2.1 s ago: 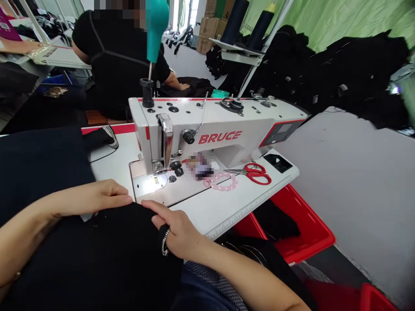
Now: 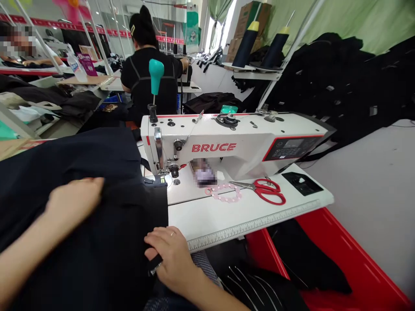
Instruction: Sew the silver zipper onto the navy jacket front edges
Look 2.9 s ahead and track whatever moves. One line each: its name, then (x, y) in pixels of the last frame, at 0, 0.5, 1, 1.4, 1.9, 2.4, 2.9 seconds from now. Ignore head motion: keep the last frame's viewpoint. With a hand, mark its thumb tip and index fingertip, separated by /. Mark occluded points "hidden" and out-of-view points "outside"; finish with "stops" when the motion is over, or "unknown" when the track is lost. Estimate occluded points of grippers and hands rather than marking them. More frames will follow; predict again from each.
navy jacket: (84, 225) (102, 192) (102, 187) (102, 187) (102, 187) (102, 187) (95, 191)
silver zipper on black tape: (154, 263) (177, 220) (168, 235) (172, 221) (161, 244) (158, 242) (165, 225)
right hand: (148, 248)/(143, 240) (173, 210)/(170, 211) (162, 236)/(160, 238) (175, 228)/(172, 228) (161, 234)/(158, 217) (179, 263)/(166, 269) (165, 208)/(158, 206)

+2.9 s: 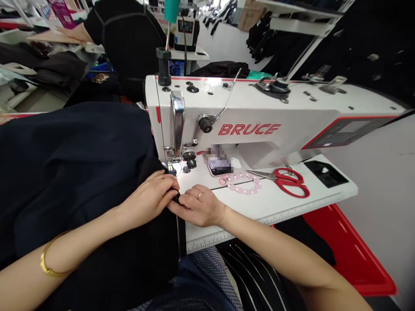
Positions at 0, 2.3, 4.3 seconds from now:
navy jacket: (84, 190) (99, 175) (93, 177)
silver zipper on black tape: (179, 226) (180, 214) (179, 214)
left hand: (175, 190)/(176, 190) (164, 161)/(164, 164) (165, 161)/(164, 166)
right hand: (178, 206)/(169, 203) (178, 181)/(174, 184) (181, 182)/(174, 186)

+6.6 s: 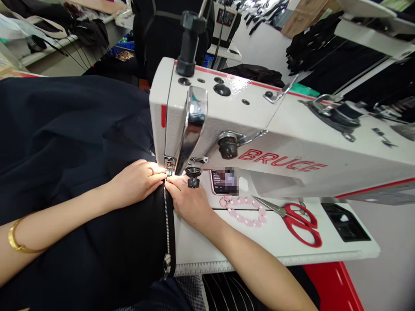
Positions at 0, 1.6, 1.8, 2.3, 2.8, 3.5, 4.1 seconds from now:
navy jacket: (81, 164) (10, 179) (56, 162) (78, 158) (88, 154) (88, 156) (104, 148)
silver zipper on black tape: (167, 229) (168, 211) (166, 230) (167, 226) (165, 231) (161, 221) (163, 225)
left hand: (164, 181)/(167, 179) (157, 202)/(154, 195) (154, 187)/(151, 194) (158, 194)/(153, 194) (157, 195)/(164, 187) (157, 178)/(163, 174) (156, 176)/(150, 175)
right hand: (173, 189)/(166, 185) (175, 203)/(161, 209) (168, 205)/(158, 209) (175, 199)/(166, 199) (172, 209)/(170, 211) (170, 197)/(165, 197) (241, 176)/(227, 173)

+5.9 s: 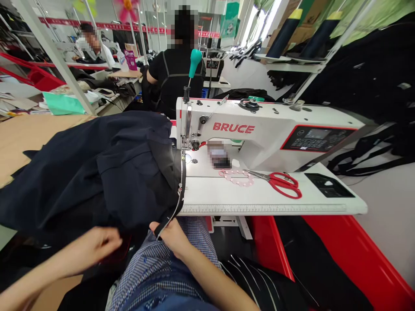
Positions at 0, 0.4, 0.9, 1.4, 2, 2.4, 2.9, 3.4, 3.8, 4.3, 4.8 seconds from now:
navy jacket: (101, 173) (105, 174) (106, 162) (112, 167) (113, 165) (118, 165) (111, 168) (113, 167) (116, 168) (117, 167) (127, 156)
silver zipper on black tape: (180, 194) (179, 205) (184, 200) (162, 196) (165, 187) (163, 196) (143, 189) (160, 202) (164, 202) (170, 203) (180, 192)
left hand: (134, 223)/(124, 234) (146, 192)/(145, 173) (143, 180)/(139, 171) (180, 179)/(178, 181) (181, 167)/(175, 173) (166, 194)/(162, 208) (130, 197)/(137, 188) (151, 214)/(154, 212) (151, 217)/(158, 208) (159, 219)/(164, 214) (180, 206)/(173, 208)
right hand: (148, 225)/(150, 220) (153, 258)/(148, 246) (186, 220)/(176, 227) (159, 225)/(149, 235) (168, 216)/(161, 215) (168, 213)/(159, 219) (165, 213)/(159, 212) (161, 216)/(158, 226) (159, 215)/(161, 230) (174, 230)/(160, 230) (177, 213)/(170, 211)

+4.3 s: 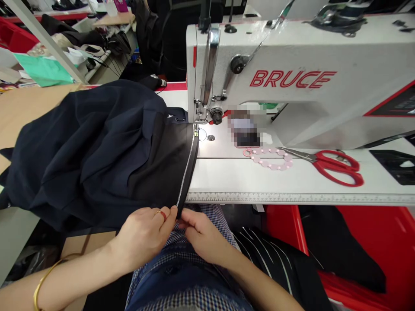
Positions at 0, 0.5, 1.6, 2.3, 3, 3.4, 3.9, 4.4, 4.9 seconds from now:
navy jacket: (104, 155) (117, 137) (140, 127) (136, 129) (143, 122) (122, 136) (105, 153) (118, 160) (134, 131)
silver zipper on black tape: (183, 190) (194, 174) (195, 170) (196, 164) (197, 156) (190, 159) (192, 175) (193, 175) (195, 182)
left hand: (171, 216)/(177, 209) (196, 200)/(187, 198) (189, 153)/(197, 146) (187, 171)/(193, 160) (190, 151)/(196, 142) (164, 137)/(165, 121) (67, 154)/(49, 158) unknown
right hand: (189, 226)/(173, 228) (192, 207)/(183, 204) (195, 200)/(187, 196) (199, 194)/(190, 189) (201, 166)/(194, 169) (196, 157)/(195, 152) (169, 209)/(164, 209) (175, 210)/(171, 210) (193, 224)/(188, 231)

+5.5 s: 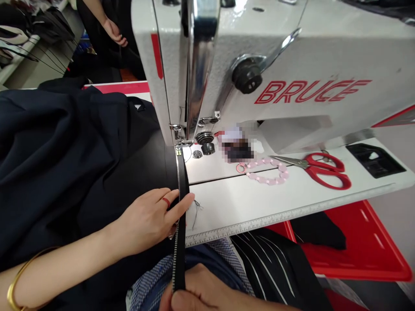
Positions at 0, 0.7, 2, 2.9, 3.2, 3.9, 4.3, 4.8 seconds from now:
navy jacket: (84, 181) (91, 176) (84, 182) (61, 176) (71, 179) (100, 185) (100, 183) (85, 168)
silver zipper on black tape: (180, 220) (169, 205) (184, 200) (183, 185) (182, 189) stops
left hand: (176, 212)/(190, 197) (169, 212)/(179, 206) (172, 193)/(177, 175) (168, 176)/(174, 170) (178, 191)/(185, 183) (178, 189)/(187, 181) (177, 186)/(186, 180) (178, 188)/(182, 186)
right hand: (174, 297)/outside (194, 247)/(201, 237) (188, 206)/(182, 203) (185, 183)/(180, 182) (190, 192)/(186, 193) (189, 199)/(188, 198) (189, 183)/(195, 188) (187, 180)/(183, 179)

